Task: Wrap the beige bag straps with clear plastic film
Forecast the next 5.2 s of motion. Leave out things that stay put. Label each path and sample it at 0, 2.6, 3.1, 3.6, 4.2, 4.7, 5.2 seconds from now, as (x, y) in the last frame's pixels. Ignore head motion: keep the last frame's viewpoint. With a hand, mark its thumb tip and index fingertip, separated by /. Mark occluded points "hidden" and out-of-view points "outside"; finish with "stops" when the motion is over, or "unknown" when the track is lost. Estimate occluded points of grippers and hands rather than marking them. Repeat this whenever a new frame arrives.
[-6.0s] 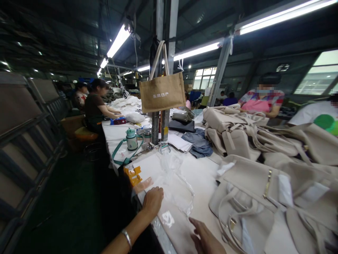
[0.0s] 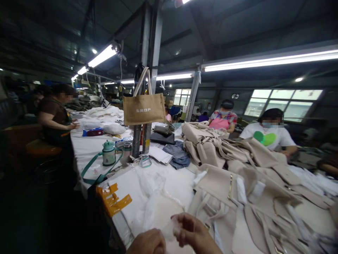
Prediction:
clear plastic film sleeve: (161, 229) outside outside outside outside outside outside

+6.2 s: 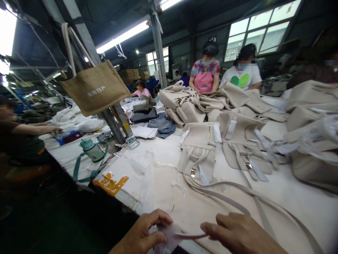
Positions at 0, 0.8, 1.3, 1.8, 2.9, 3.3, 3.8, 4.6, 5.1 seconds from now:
clear plastic film sleeve: (169, 238) (181, 239) (191, 239) (201, 229) (182, 204) (180, 209) (168, 202) (166, 209) (167, 213)
beige bag strap: (194, 236) (196, 242) (200, 247) (220, 211) (194, 229) (201, 233) (194, 233) (173, 224) (172, 226)
beige bag strap: (277, 206) (277, 206) (277, 206) (277, 206) (277, 206) (277, 206) (235, 205) hidden (102, 195)
left hand: (164, 240)/(171, 225) (182, 246)/(185, 230) (188, 238)/(193, 226) (205, 229)/(206, 222) (180, 211)/(182, 202) (178, 207)/(178, 211) (167, 200)/(169, 207) (164, 210)/(166, 211) (167, 212)/(169, 213)
right hand: (218, 236)/(203, 231) (200, 252)/(187, 230) (208, 253)/(209, 252) (198, 246)/(200, 214) (189, 200)/(191, 206) (233, 198)/(234, 201) unknown

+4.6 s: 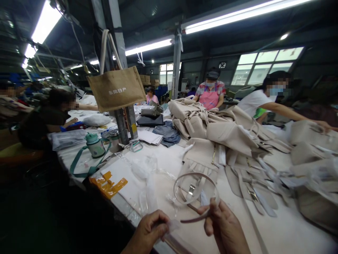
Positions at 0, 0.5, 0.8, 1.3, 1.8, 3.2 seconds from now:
clear plastic film sleeve: (170, 226) (172, 231) (174, 232) (174, 234) (177, 236) outside
beige bag strap: (177, 245) (177, 247) (180, 250) outside outside (183, 208)
beige bag strap: (203, 214) (196, 215) (197, 216) (193, 222) (202, 225) (196, 229)
left hand: (169, 226)/(169, 228) (172, 229)/(174, 230) (177, 231)/(175, 233) (176, 233)/(175, 241) (177, 230)/(177, 236) outside
right hand: (212, 200)/(207, 205) (201, 204)/(196, 206) (197, 212)/(194, 213) (194, 219)/(186, 224) (207, 225)/(202, 222) outside

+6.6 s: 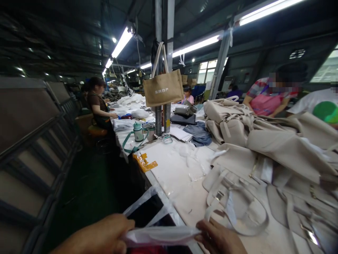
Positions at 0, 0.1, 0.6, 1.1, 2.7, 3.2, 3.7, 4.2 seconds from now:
clear plastic film sleeve: (161, 235) (147, 245) (168, 253) (155, 249) (185, 223) (189, 219) (193, 216) (188, 215)
beige bag strap: (212, 198) (214, 193) (210, 196) (198, 206) (216, 197) (217, 193) (219, 190) (218, 189)
beige bag strap: (243, 231) (248, 233) (238, 232) (223, 233) (251, 223) (239, 203) (231, 189) (230, 191)

